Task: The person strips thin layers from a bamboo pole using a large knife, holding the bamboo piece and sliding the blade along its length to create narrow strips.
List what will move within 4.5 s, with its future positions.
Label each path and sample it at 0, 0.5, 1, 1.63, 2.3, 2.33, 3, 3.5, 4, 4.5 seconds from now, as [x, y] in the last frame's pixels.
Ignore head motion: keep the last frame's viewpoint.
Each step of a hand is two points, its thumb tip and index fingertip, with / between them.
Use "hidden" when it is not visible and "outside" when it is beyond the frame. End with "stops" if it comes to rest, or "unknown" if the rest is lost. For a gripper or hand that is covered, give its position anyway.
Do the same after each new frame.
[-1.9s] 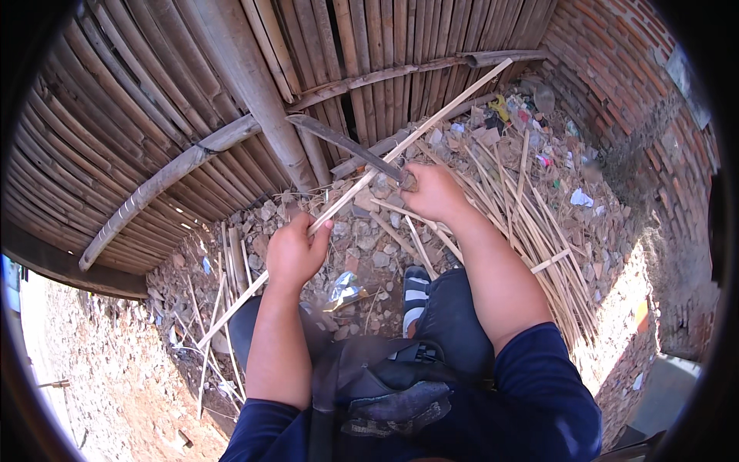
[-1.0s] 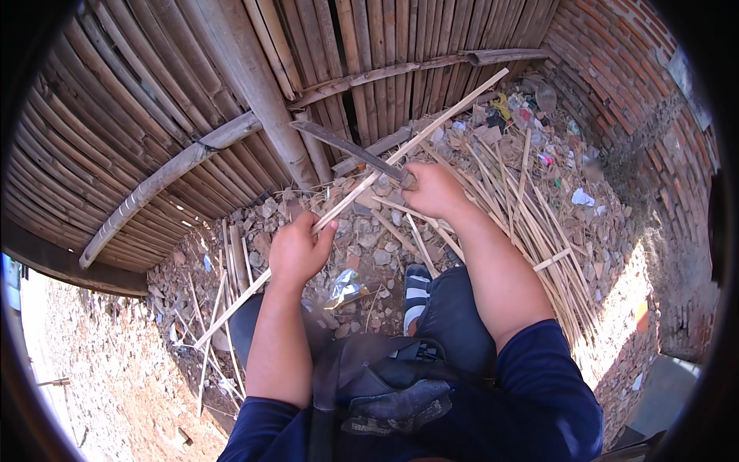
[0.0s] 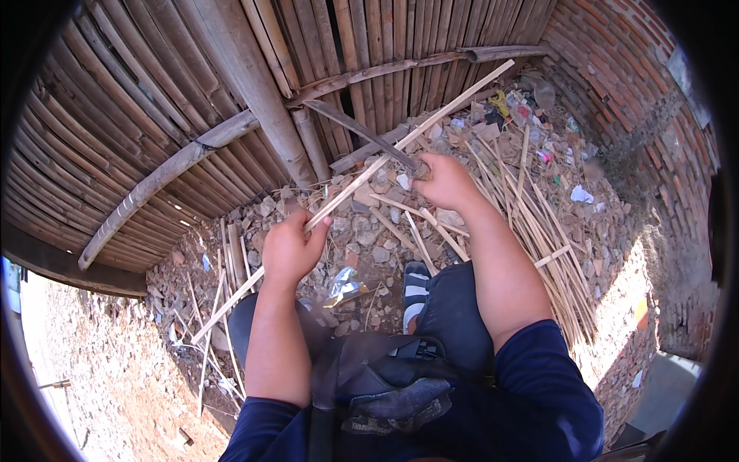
large knife: [365, 133] [361, 135] [342, 153] [337, 164] [358, 139] [359, 139] [352, 152] stops
left hand: [329, 220]/[312, 226] [329, 220]/[311, 225] [330, 220]/[313, 226] [333, 221]/[315, 226] [333, 221]/[315, 225] [333, 221]/[315, 226] [341, 226]/[322, 226] stops
right hand: [413, 186]/[417, 166] [409, 183]/[412, 163] [402, 195]/[401, 177] [398, 199]/[397, 180] [409, 187]/[414, 169] [409, 187]/[413, 169] [404, 192]/[409, 174] stops

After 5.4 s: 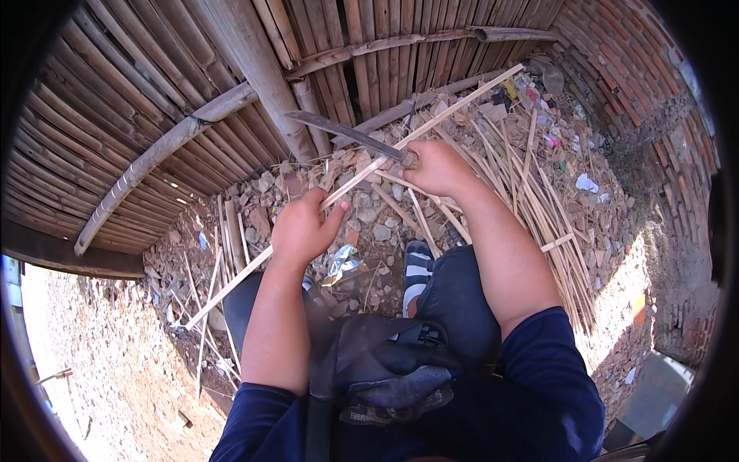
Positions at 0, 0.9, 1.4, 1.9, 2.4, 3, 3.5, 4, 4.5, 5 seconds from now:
large knife: [352, 134] [352, 139] [350, 141] [351, 139] [348, 140] [385, 99] [382, 97] [384, 93] [382, 94] [372, 100]
long pale bamboo strip: hidden [348, 191] [344, 192] [344, 192] [353, 177] [350, 165] [354, 161] stops
right hand: [405, 174]/[406, 152] [403, 177]/[406, 158] [402, 177]/[404, 159] [400, 180]/[404, 158] [413, 172]/[421, 157] [422, 156]/[429, 143] [422, 156]/[428, 141] [420, 153]/[428, 137] [423, 149]/[430, 135] [416, 158]/[423, 144]

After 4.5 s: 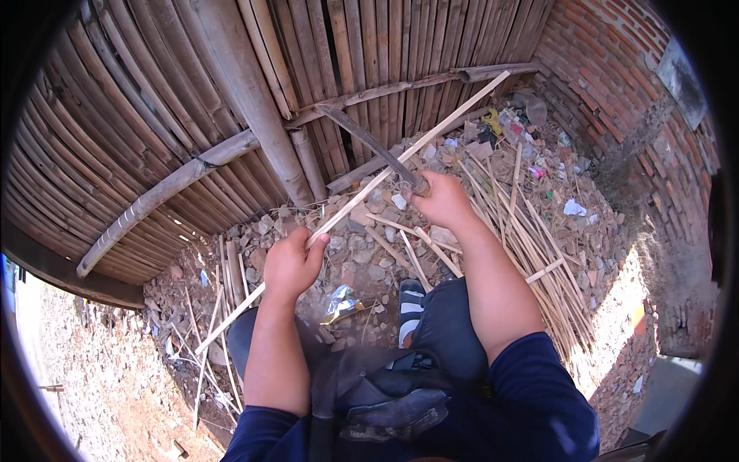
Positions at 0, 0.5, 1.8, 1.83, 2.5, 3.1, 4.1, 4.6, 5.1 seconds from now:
large knife: [373, 143] [364, 149] [361, 157] [359, 161] [350, 171] stops
long pale bamboo strip: [352, 203] [351, 204] [349, 209] [349, 209] [348, 213] [347, 215] stops
right hand: [411, 193]/[418, 179] [405, 201]/[412, 188] [403, 204]/[408, 188] [402, 206]/[407, 190] [397, 210]/[406, 196] stops

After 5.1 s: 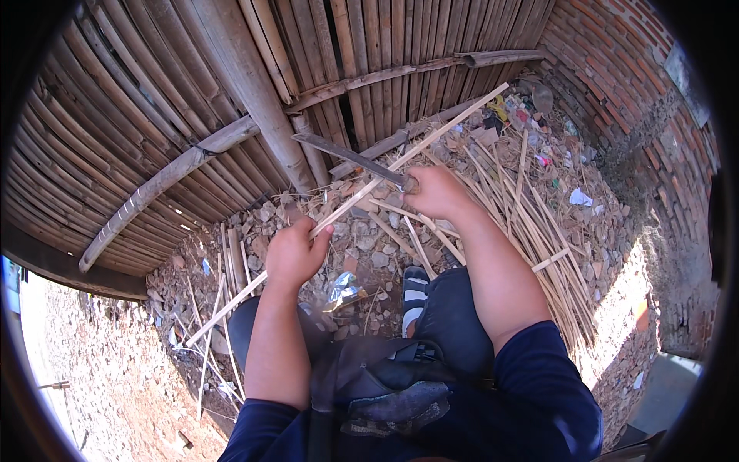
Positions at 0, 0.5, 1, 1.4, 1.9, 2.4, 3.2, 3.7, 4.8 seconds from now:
large knife: [354, 157] [355, 160] [372, 140] [357, 152] [351, 164] [354, 154] [360, 148] [394, 128] [356, 143]
right hand: [403, 200]/[409, 183] [404, 198]/[410, 181] [413, 190]/[418, 171] [405, 196]/[409, 177] [399, 201]/[404, 179] [403, 197]/[408, 179] [406, 194]/[411, 175] [423, 181]/[429, 165] [407, 192]/[412, 174]

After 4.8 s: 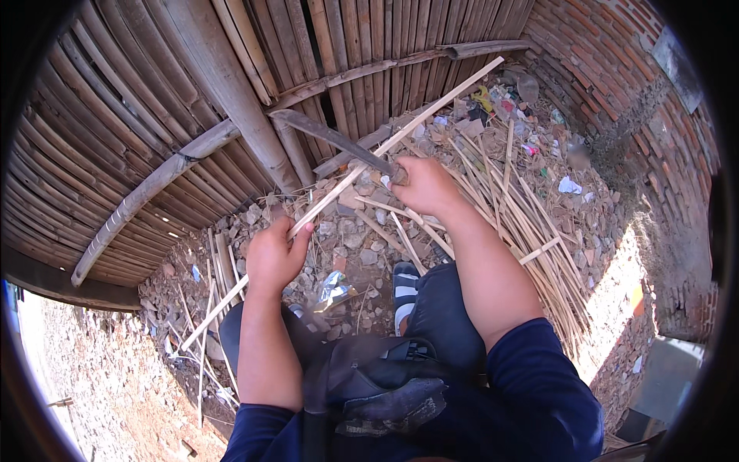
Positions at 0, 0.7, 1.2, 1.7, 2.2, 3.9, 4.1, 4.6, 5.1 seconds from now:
large knife: [339, 141] [364, 115] [335, 141] [320, 159] [315, 166] [394, 88] [392, 92] [393, 97] [493, 47]
long pale bamboo strip: [336, 192] [326, 190] [328, 187] [329, 185] [336, 183] [180, 247] [195, 285] hidden hidden
left hand: [310, 226]/[292, 236] [298, 229]/[281, 241] [298, 229]/[282, 241] [298, 226]/[282, 242] [301, 225]/[290, 243] [184, 375]/[182, 381] [213, 393]/[214, 398] [232, 381]/[231, 382] [202, 342]/[204, 339]
right hand: [393, 188]/[397, 169] [402, 175]/[405, 158] [391, 183]/[393, 161] [386, 191]/[384, 174] [387, 193]/[382, 175] [391, 150]/[401, 142] [389, 154]/[397, 143] [400, 156]/[410, 141] [470, 120]/[480, 114]

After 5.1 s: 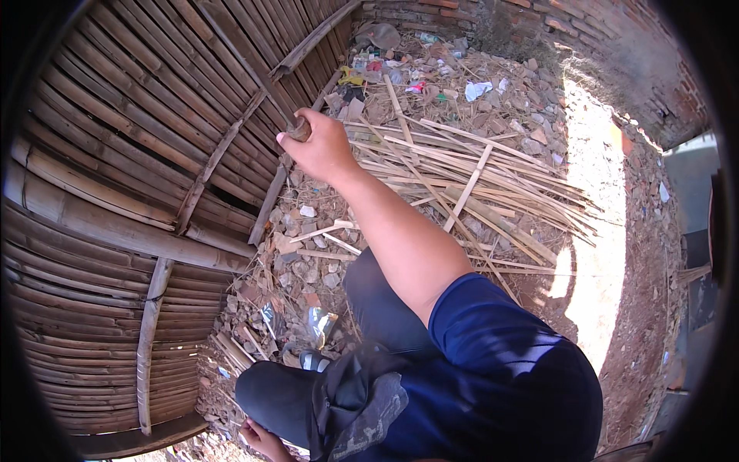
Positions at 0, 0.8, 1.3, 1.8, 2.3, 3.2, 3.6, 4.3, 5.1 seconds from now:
large knife: [256, 69] [456, 188] [455, 183] [443, 153] [383, 156] [282, 173] [279, 148] [232, 214] [264, 143]
long thin bamboo strip: [438, 198] [438, 198] [438, 198] [395, 144] [338, 199] [227, 266] [217, 274] [209, 258] [200, 298]
wide flat bamboo slat: [455, 214] [455, 214] [450, 205] [444, 197] [385, 188] [271, 179] [295, 159] [315, 245] [315, 245]
left hand: [246, 419]/[249, 417] [257, 391]/[238, 382] [263, 388]/[241, 379] [247, 338]/[228, 325] [248, 287]/[222, 276] [285, 299]/[279, 293] [269, 291]/[264, 291] [234, 296]/[235, 309] [246, 289]/[246, 302]
right hand: [281, 142]/[295, 125] [455, 218]/[465, 217] [459, 217]/[467, 214] [457, 194]/[464, 189] [430, 172]/[431, 162] [344, 171]/[334, 155] [341, 158]/[329, 140] [282, 216]/[280, 202] [304, 183]/[306, 164]

